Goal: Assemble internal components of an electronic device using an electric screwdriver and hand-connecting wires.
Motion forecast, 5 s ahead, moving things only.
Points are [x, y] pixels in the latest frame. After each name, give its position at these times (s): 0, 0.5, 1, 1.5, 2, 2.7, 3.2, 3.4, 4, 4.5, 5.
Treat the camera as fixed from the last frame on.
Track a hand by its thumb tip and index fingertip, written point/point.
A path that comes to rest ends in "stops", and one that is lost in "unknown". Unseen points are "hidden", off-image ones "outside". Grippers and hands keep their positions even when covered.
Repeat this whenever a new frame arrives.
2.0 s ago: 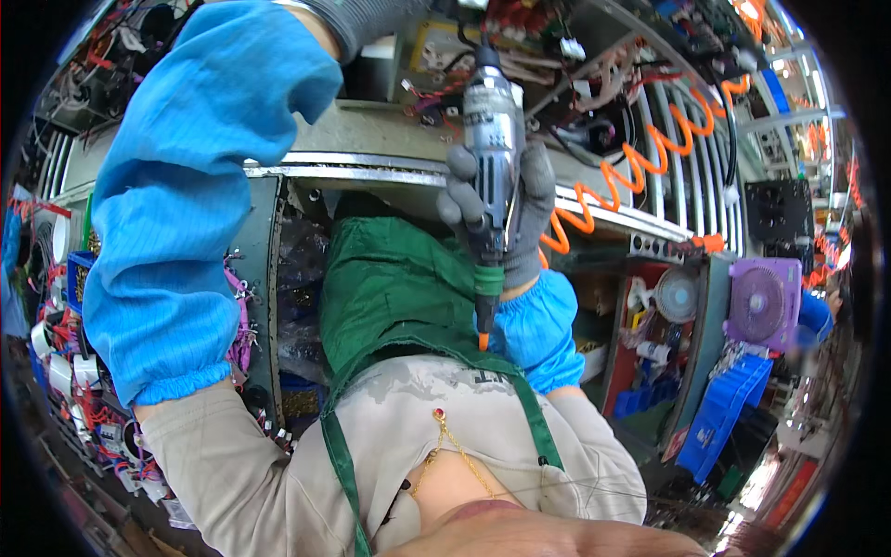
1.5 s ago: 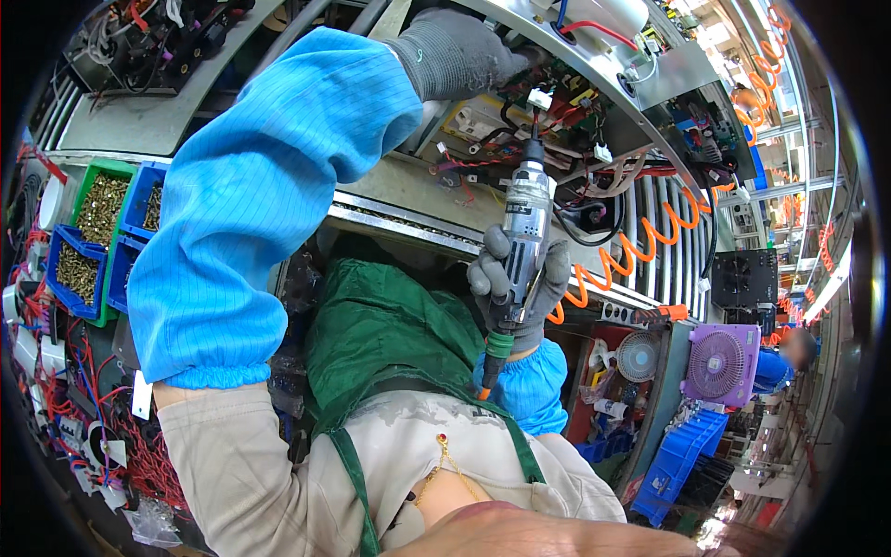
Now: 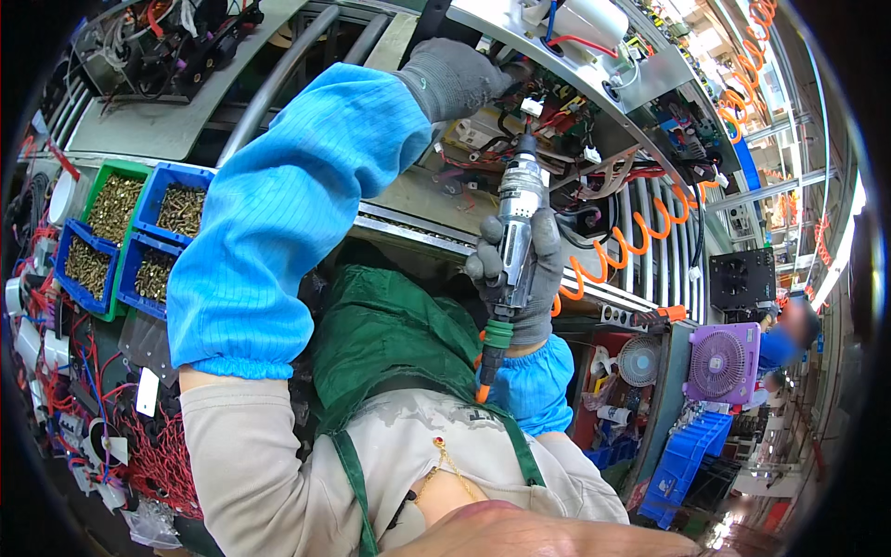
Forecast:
silver electric screwdriver: [515, 240] [531, 245] [523, 247] [572, 321] [600, 324] [634, 349] [663, 330] [695, 310] [705, 294] [709, 278] [712, 279]
left hand: [491, 89]/[497, 78] [160, 142]/[162, 140] [137, 190]/[129, 187] [103, 165]/[105, 167] [610, 176]/[618, 175] [699, 230]/[685, 229] [725, 217]/[716, 218] [694, 180]/[693, 181] [696, 179]/[691, 179] [695, 176]/[681, 157] [699, 180]/[688, 166]
right hand: [557, 223]/[512, 199] [570, 235]/[528, 216] [559, 230]/[527, 197] [592, 348]/[580, 280] [602, 369]/[611, 280] [641, 392]/[636, 310] [670, 369]/[673, 295] [711, 336]/[700, 273] [718, 314]/[707, 258] [712, 299]/[709, 244] [709, 289]/[712, 244]

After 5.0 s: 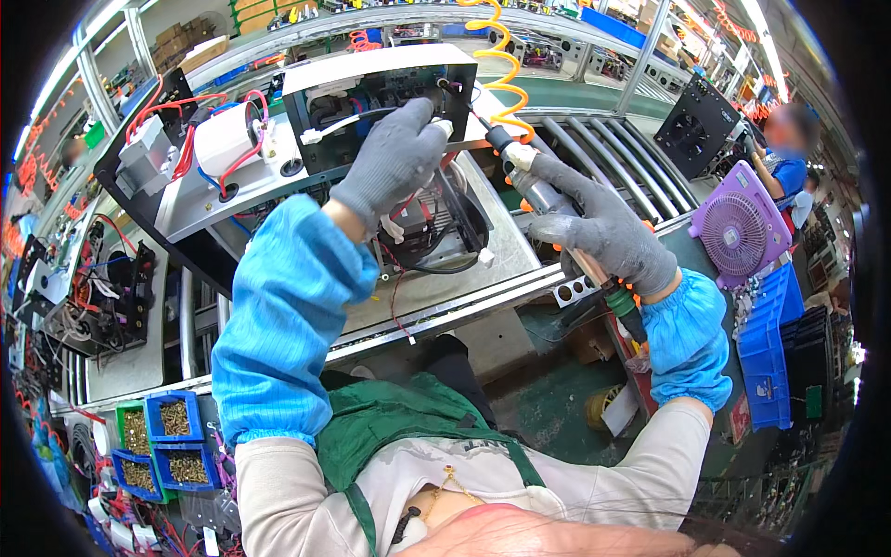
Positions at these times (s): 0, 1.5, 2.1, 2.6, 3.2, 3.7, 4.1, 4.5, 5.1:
silver electric screwdriver: [550, 206] [519, 336] [538, 328] [569, 287] [546, 257] [546, 237] [544, 234] [530, 237] [539, 242]
left hand: [439, 129]/[436, 122] [419, 201]/[430, 212] [424, 187]/[436, 190] [437, 126]/[441, 118] [443, 123]/[430, 121] [444, 148]/[418, 159] [448, 147]/[420, 153] [437, 150]/[423, 151] [450, 148]/[418, 149]
right hand: [541, 227]/[526, 166] [527, 374]/[505, 302] [560, 361]/[529, 288] [583, 327]/[562, 246] [550, 301]/[526, 224] [551, 260]/[517, 188] [547, 245]/[515, 184] [517, 263]/[503, 193] [527, 220]/[506, 161]

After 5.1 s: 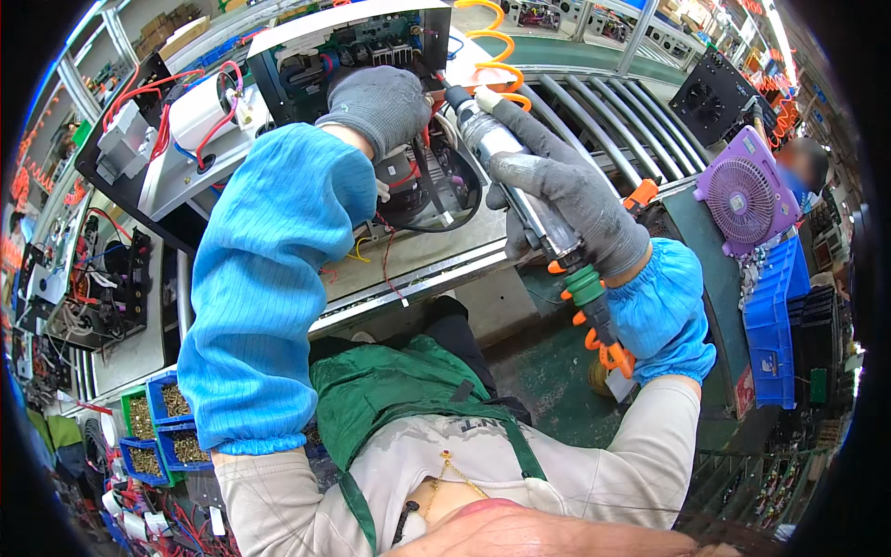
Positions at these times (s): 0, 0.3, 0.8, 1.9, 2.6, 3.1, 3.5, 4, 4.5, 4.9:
silver electric screwdriver: [522, 188] [519, 180] [518, 186] [533, 262] [482, 266] stops
thin red and black wire with white connector: [384, 267] [384, 267] [384, 267] [384, 267] [373, 278] [339, 329] [313, 274] [327, 156] [333, 203] [322, 222]
twisted red and black wire with white connector: [255, 239] [255, 239] [255, 239] [255, 239] [255, 239] [255, 239] [255, 239] [214, 250] [249, 133] hidden
left hand: [431, 100]/[398, 104] [432, 104]/[401, 102] [431, 104]/[399, 98] [368, 318]/[368, 306] [361, 314]/[349, 281] [325, 266]/[337, 235] [297, 249]/[329, 228] [204, 269]/[210, 251] [249, 142]/[262, 114] [249, 143]/[272, 118]
right hand: [508, 164]/[487, 106] [508, 150]/[490, 102] [511, 167]/[488, 109] [535, 246]/[540, 243] [386, 266]/[391, 263] [339, 311]/[309, 306] [308, 291]/[295, 264] [330, 161]/[338, 149] [303, 148]/[303, 141] [293, 152]/[291, 147]

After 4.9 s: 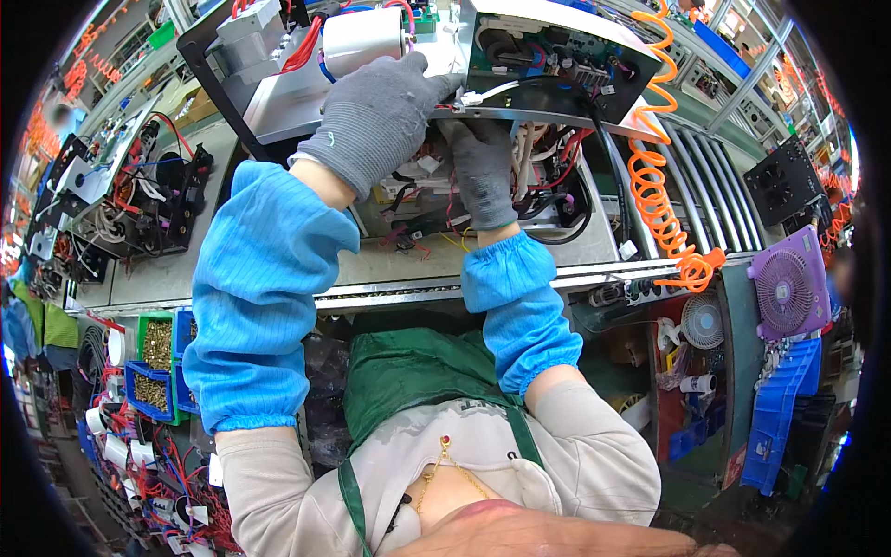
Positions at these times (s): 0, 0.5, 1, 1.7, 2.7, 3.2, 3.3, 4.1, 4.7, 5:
thin red and black wire with white connector: [450, 202] [426, 205] [409, 97] [262, 55] hidden hidden hidden hidden hidden hidden
twisted red and black wire with white connector: hidden hidden hidden hidden [373, 205] [387, 201] [398, 193] [401, 147] hidden hidden
left hand: [409, 96]/[441, 79] [387, 91]/[409, 71] [381, 95]/[403, 74] [280, 23]/outside [381, 69]/[390, 58] [369, 86]/[382, 77] [386, 88]/[397, 76] [389, 66]/[380, 7] [327, 42]/[301, 37] [427, 279]/[350, 118]
right hand: [440, 121]/[436, 115] [418, 117]/[413, 117] [410, 152]/[408, 133] [337, 172]/[340, 97] [415, 118]/[420, 110] [405, 131]/[390, 134] [416, 126]/[401, 129] [430, 123]/[416, 112] [441, 234]/[443, 216] [460, 230]/[459, 213]

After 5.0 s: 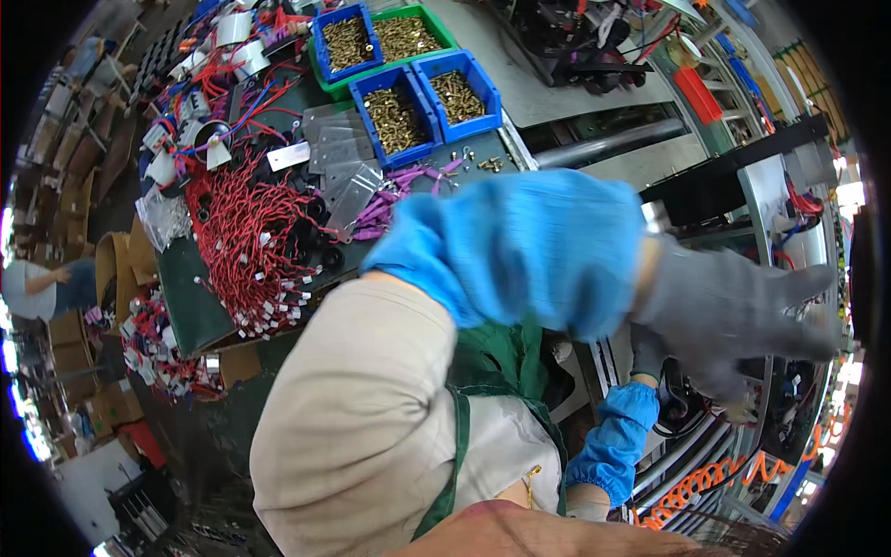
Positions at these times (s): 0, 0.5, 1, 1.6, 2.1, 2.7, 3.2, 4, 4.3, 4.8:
left hand: [729, 421]/[818, 355] [395, 249]/[419, 211] [410, 234]/[423, 216] [418, 244]/[427, 205] [417, 240]/[421, 212] [417, 237]/[419, 213] [416, 236]/[420, 212] [409, 239]/[408, 192] [162, 213]/[118, 222] [128, 295]/[119, 322]
right hand: [629, 320]/[641, 312] [626, 296]/[640, 274] [434, 183]/[455, 176] [468, 175]/[471, 161] [460, 177]/[462, 173] stops

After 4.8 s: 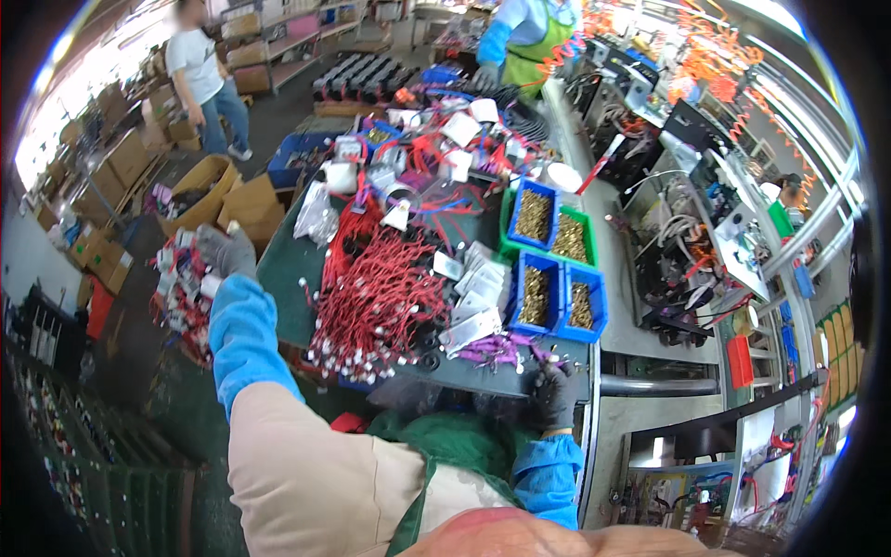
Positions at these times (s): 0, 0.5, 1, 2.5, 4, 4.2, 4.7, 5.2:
purple sleeved component with ring terminals: hidden hidden hidden [545, 344] hidden [562, 336] [565, 349] [569, 362]
left hand: [229, 226]/[201, 231] [298, 153]/[274, 134] [415, 173]/[410, 158] [532, 340]/[535, 336] [533, 354]/[541, 339] [533, 354]/[534, 342] [553, 326]/[560, 337] [553, 362]/[556, 358]
right hand: [549, 365]/[551, 359] [547, 365]/[547, 362] [549, 367]/[552, 362] [561, 355]/[558, 344] [575, 358]/[568, 365] [592, 356]/[580, 359] [587, 368]/[581, 356] [574, 370]/[577, 362]

